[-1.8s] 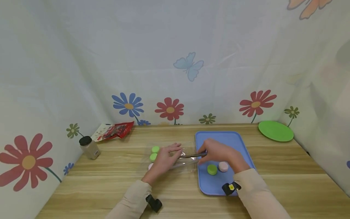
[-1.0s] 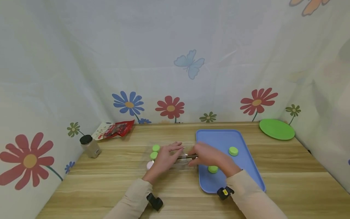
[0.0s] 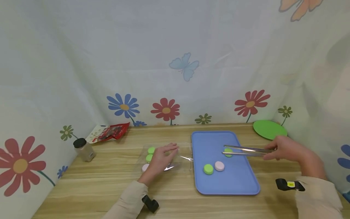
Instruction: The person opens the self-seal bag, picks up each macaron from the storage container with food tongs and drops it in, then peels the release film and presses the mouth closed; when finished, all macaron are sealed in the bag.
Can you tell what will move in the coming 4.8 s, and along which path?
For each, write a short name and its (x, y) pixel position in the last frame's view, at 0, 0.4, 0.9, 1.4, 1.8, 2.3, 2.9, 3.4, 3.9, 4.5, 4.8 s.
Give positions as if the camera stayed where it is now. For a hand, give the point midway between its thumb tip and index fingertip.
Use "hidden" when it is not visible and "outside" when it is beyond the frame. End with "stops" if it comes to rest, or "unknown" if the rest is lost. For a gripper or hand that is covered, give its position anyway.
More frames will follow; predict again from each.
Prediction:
metal food tongs: (247, 151) (253, 153) (254, 153) (229, 150) (194, 153) (184, 156) (184, 161) (211, 162) (246, 162) (245, 164) (235, 157)
green macaron: (229, 152) (229, 152) (230, 152) (204, 149) hidden hidden hidden hidden hidden (161, 173) (161, 173)
pink macaron: (219, 166) (219, 166) (219, 166) (219, 166) (219, 166) (219, 166) (219, 166) (219, 166) (219, 166) (220, 163) (209, 156)
right hand: (256, 154) (261, 156) (262, 156) (238, 151) (202, 154) (191, 158) (190, 162) (220, 161) (255, 163) (254, 164) (244, 158)

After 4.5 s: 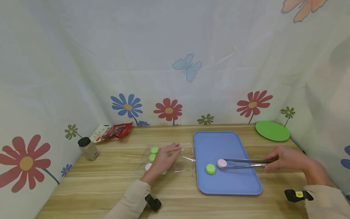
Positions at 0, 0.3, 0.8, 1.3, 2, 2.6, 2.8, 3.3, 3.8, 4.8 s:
metal food tongs: (248, 164) (237, 157) (207, 155) (188, 153) (203, 155) (237, 166) (237, 166) (223, 158) (192, 152) (190, 150)
pink macaron: (222, 163) (211, 156) (185, 155) hidden hidden hidden hidden hidden hidden hidden
green macaron: (211, 169) (211, 169) (211, 169) (211, 169) (211, 169) (211, 169) (210, 168) (197, 157) (172, 153) (163, 147)
right hand: (257, 164) (247, 158) (215, 154) (193, 155) (212, 158) (247, 164) (246, 165) (232, 159) (199, 154) (198, 152)

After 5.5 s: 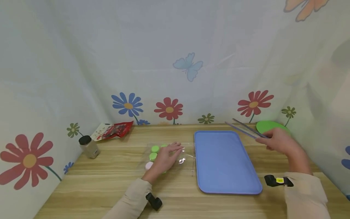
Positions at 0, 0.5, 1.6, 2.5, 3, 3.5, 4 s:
metal food tongs: (249, 131) (258, 141) hidden (259, 152) stops
green macaron: (155, 148) (155, 148) (155, 148) (155, 148) (155, 148) (152, 151) (149, 154)
green macaron: (153, 156) (153, 156) (153, 156) (153, 156) (153, 156) (153, 156) (151, 163)
pink macaron: (149, 165) (149, 165) (149, 165) (149, 165) (149, 165) (150, 170) (152, 174)
green macaron: (164, 146) (164, 146) (164, 146) (164, 146) (164, 146) (164, 146) (158, 152)
left hand: (179, 147) (179, 147) (179, 147) (178, 147) (178, 146) (175, 138) (160, 148)
right hand: (252, 143) (258, 149) unknown

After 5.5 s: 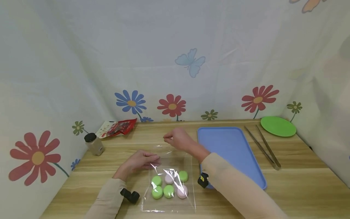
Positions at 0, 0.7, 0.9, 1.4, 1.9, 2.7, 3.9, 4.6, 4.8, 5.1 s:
clear self-seal bag: (170, 181) (169, 182) (169, 182) (169, 182) (171, 179) (171, 180) (171, 177) (172, 174) stops
thin release film strip: hidden hidden hidden (163, 146) (190, 143) (230, 139) (230, 142) stops
green macaron: (157, 193) (157, 193) (157, 193) (157, 193) (159, 192) (159, 192) (159, 190) (160, 187) stops
green macaron: (169, 192) (169, 192) (169, 192) (169, 192) (170, 190) (170, 190) (170, 188) (172, 186) stops
pink macaron: (182, 192) (182, 192) (182, 192) (182, 192) (183, 189) (183, 189) (183, 189) (185, 185) stops
left hand: (156, 157) (156, 157) (156, 157) (157, 157) (157, 157) (157, 157) (154, 150) (154, 146) stops
right hand: (161, 139) (150, 149) (149, 152) (156, 135) (249, 91) (227, 143) (184, 146) (186, 146) (187, 146) (186, 143)

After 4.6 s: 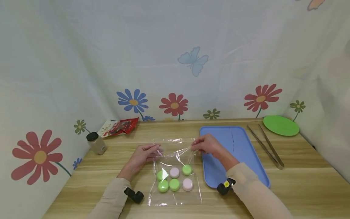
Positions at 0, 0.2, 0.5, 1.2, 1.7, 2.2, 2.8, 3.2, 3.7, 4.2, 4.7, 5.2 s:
left hand: (157, 145) (156, 145) (154, 144) (154, 145) (153, 145) (154, 148) (154, 148) (152, 147) (152, 149) (152, 151) (151, 150) (151, 147)

